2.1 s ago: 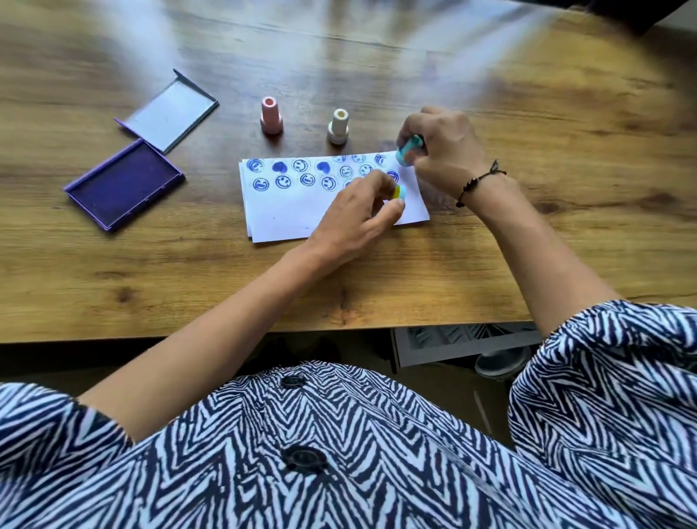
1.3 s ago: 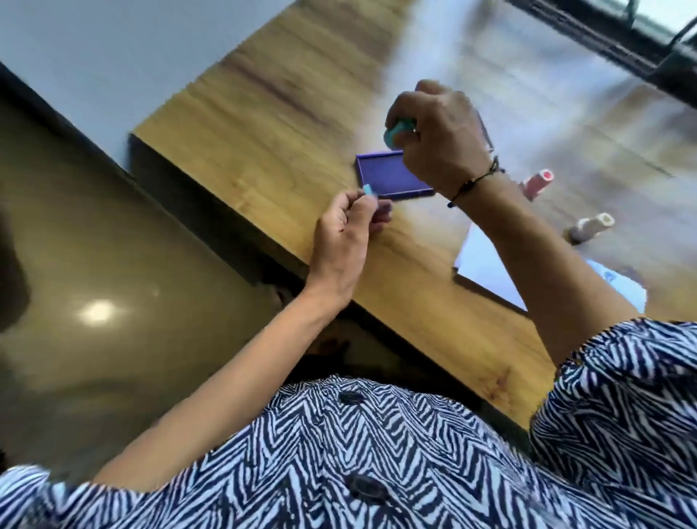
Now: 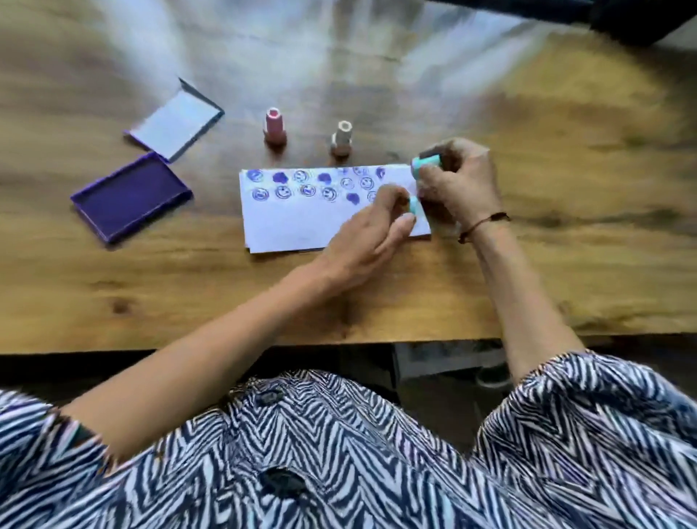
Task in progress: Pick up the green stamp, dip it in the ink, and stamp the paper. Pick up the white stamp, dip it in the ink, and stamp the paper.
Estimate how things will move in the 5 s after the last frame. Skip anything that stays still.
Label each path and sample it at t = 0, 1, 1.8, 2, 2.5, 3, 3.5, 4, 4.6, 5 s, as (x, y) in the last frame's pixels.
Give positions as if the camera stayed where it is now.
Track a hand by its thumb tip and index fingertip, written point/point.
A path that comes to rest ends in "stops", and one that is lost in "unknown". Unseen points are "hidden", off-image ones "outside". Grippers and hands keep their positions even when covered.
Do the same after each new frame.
green stamp: (425, 165) (405, 172) (406, 168) (453, 122) (450, 159) (418, 177) (357, 162) (304, 108) (303, 115) (303, 115)
green stamp cap: (413, 205) (404, 204) (404, 205) (403, 206) (399, 195) (394, 182) (340, 164) hidden hidden hidden
white stamp: (342, 139) (342, 139) (342, 139) (342, 139) (342, 139) (342, 139) (342, 139) (342, 139) (314, 148) (166, 179)
left hand: (411, 210)/(404, 200) (401, 210)/(400, 201) (405, 210)/(402, 206) (406, 210)/(402, 205) (398, 200)/(398, 197) (393, 192)/(402, 186) (341, 172)/(347, 175) (267, 156)/(278, 152) (265, 178)/(267, 166) (157, 181)/(156, 180)
right hand: (416, 169)/(417, 158) (411, 173)/(400, 166) (411, 172)/(397, 165) (441, 127)/(440, 113) (441, 161)/(444, 152) (411, 178)/(415, 168) (351, 166)/(349, 156) (305, 104)/(295, 93) (316, 149)/(312, 139) (175, 176)/(166, 171)

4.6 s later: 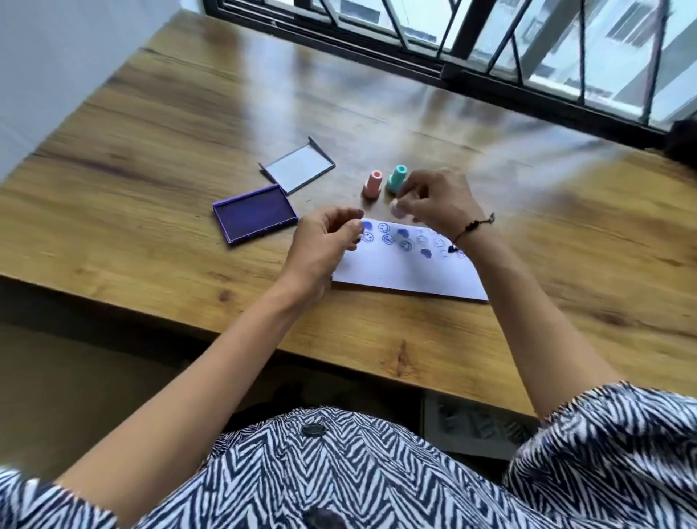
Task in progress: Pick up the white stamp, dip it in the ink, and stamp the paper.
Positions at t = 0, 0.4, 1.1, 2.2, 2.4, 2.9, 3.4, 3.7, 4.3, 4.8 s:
white stamp: (401, 205) (290, 206) hidden (279, 184) (382, 210) (353, 242) (361, 234) (367, 229) (380, 217) (339, 241)
white stamp cap: hidden (282, 209) hidden hidden (320, 225) (326, 259) (319, 258) (320, 258) (322, 258) (325, 243)
left hand: (359, 220)/(363, 211) (284, 206)/(285, 205) (194, 226)/(197, 231) (236, 197)/(238, 199) (322, 227)/(324, 226) (327, 257)/(330, 254) (320, 257)/(324, 257) (320, 258)/(325, 256) (325, 259)/(328, 256) (330, 253)/(331, 237)
right hand: (402, 206)/(399, 197) (295, 205)/(290, 200) (237, 210)/(229, 209) (285, 183)/(281, 176) (374, 213)/(377, 203) (352, 235)/(348, 231) (334, 248)/(341, 240) (321, 250)/(338, 245) (380, 209)/(379, 206) (339, 235)/(338, 231)

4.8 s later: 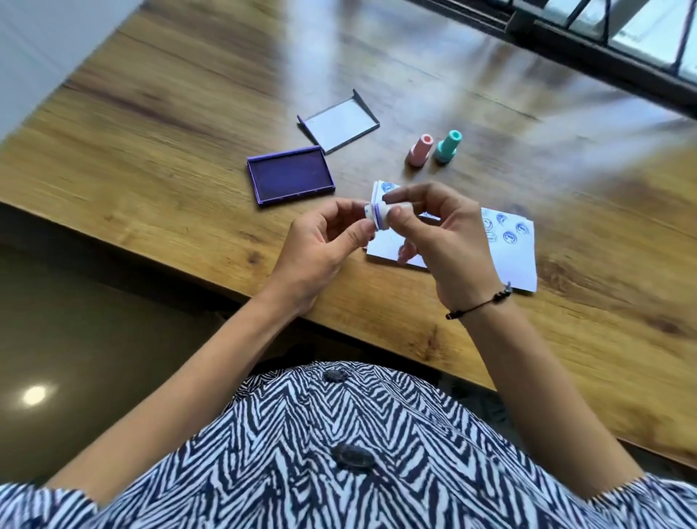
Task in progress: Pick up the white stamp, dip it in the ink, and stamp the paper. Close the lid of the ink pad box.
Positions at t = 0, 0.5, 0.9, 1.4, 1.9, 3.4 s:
white stamp: (390, 214) (374, 197) hidden hidden hidden (382, 150)
white stamp cap: (369, 214) (361, 198) hidden hidden hidden hidden
ink pad lid: (339, 123) (339, 123) (346, 120) (358, 113) (306, 72) (281, 171)
left hand: (373, 224)/(377, 207) (364, 199)/(368, 195) (340, 125)/(330, 107) (355, 132)/(338, 92) (323, 128)/(283, 54) (260, 220)/(221, 120)
right hand: (388, 206)/(389, 202) (370, 190)/(370, 188) (396, 147)/(390, 143) (380, 108)/(381, 97) (323, 44)/(293, 108) (251, 193)/(297, 160)

